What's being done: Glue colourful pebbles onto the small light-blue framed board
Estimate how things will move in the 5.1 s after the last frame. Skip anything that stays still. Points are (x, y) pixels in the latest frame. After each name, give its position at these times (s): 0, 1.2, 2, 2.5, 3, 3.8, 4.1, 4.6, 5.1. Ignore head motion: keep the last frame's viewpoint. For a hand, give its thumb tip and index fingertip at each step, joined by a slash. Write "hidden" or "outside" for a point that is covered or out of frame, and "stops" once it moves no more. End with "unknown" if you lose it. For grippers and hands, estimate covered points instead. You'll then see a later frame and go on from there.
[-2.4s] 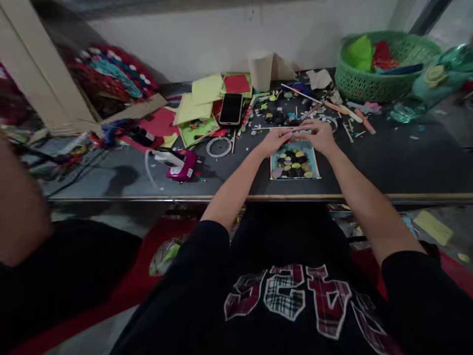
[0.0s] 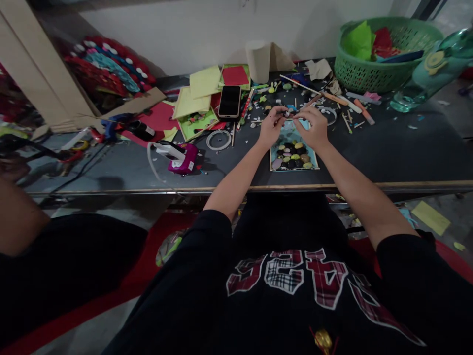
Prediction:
white tape roll: (325, 115) (325, 115) (325, 115) (325, 115) (325, 115) (325, 115) (325, 115) (322, 115) (305, 105)
left hand: (287, 118)/(288, 111) (296, 125)/(294, 119) (295, 122)/(291, 116) (276, 125)/(283, 124) (272, 126)/(280, 126) (274, 125)/(281, 126) (274, 125)/(282, 126) (275, 122)/(281, 118) (292, 121)/(292, 104)
right hand: (292, 119)/(292, 120) (298, 120)/(301, 113) (293, 126)/(298, 129) (295, 138)/(302, 138) unknown

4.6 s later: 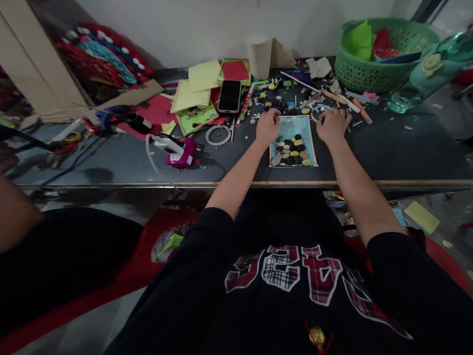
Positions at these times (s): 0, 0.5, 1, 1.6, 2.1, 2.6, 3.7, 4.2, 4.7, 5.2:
white tape roll: (321, 113) (306, 103) (299, 114) (291, 116) (296, 117) (305, 115) (305, 117) (310, 114) (311, 110) hidden
left hand: (275, 119)/(281, 115) (292, 118)/(293, 102) (300, 133)/(300, 104) (297, 131)/(291, 99) (299, 135)/(294, 103) (302, 143)/(301, 105) (296, 131)/(295, 110) (298, 128)/(301, 109) (297, 126)/(299, 109) (297, 125)/(295, 123)
right hand: (321, 119)/(320, 122) (304, 116)/(302, 110) (295, 119)/(295, 110) (305, 113)/(298, 113) (294, 135)/(293, 104) (293, 130)/(299, 100) (292, 131)/(301, 103) (295, 124)/(308, 97) (298, 122)/(307, 99) (295, 123)/(294, 125)

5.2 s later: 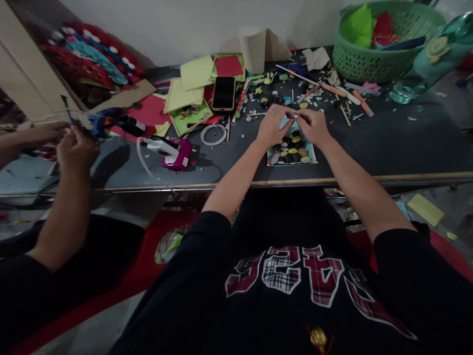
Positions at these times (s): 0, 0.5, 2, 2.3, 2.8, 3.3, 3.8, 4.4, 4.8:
small red decoration piece: hidden hidden hidden hidden hidden hidden (288, 133) (290, 136) (281, 121)
left hand: (295, 120)/(293, 118) (297, 124)/(299, 122) (275, 102)/(275, 92) (247, 105)/(244, 106) (251, 114)/(245, 118) (257, 119)/(256, 117) (287, 134)/(288, 133) (288, 137)/(288, 136) (280, 121)/(281, 117)
right hand: (293, 118)/(292, 121) (292, 121)/(294, 126) (302, 101)/(299, 107) (295, 112)/(295, 106) (296, 111)/(297, 107) stops

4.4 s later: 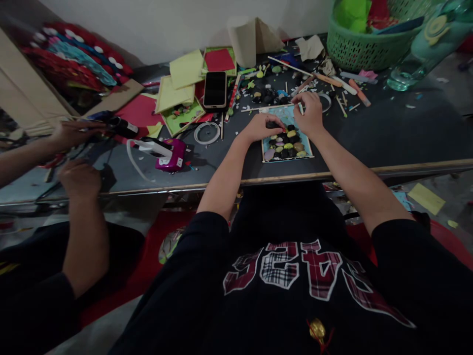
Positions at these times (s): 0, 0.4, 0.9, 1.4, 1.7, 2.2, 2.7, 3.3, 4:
small red decoration piece: (285, 130) (275, 115) (270, 116) (266, 119) (266, 119) (266, 119) (266, 119) hidden hidden
small pale decoration piece: hidden hidden hidden hidden hidden hidden (255, 94) (281, 109) (279, 127)
left hand: (283, 132)/(283, 131) (274, 116)/(276, 112) (272, 120)/(274, 118) (259, 105)/(260, 96) (254, 101)/(254, 95) (261, 106)/(262, 101) (255, 102)/(256, 96) (280, 116)/(279, 108) (280, 131)/(276, 125)
right hand: (291, 104)/(291, 105) (294, 103)/(293, 103) (299, 107)/(298, 101) (296, 104)/(298, 100) (295, 104)/(297, 100) (295, 108)/(294, 102) (294, 108)/(294, 103) (280, 116)/(283, 102) (327, 101)/(328, 85)

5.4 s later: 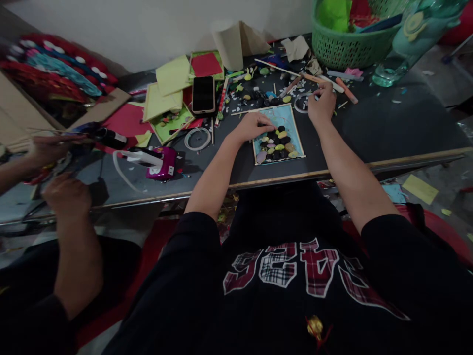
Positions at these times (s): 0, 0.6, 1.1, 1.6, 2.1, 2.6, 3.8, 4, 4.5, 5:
small pale decoration piece: (275, 128) (275, 129) (271, 128) (270, 112) stops
left hand: (273, 129)/(274, 131) (272, 129)/(274, 131) (270, 132)/(271, 130) (272, 117)/(270, 110) (272, 113)/(272, 105) (271, 113)/(270, 102) (274, 116)/(269, 109) (274, 119)/(268, 110) (274, 112)/(275, 107) (274, 115)/(272, 110)
right hand: (315, 98)/(317, 88) (313, 99)/(315, 87) (311, 89)/(313, 82) (270, 115)/(274, 99) (268, 113)/(276, 97) (268, 111)/(274, 113) (267, 114)/(277, 114) (269, 113)/(279, 113) (268, 119)/(272, 105) (270, 115)/(273, 95)

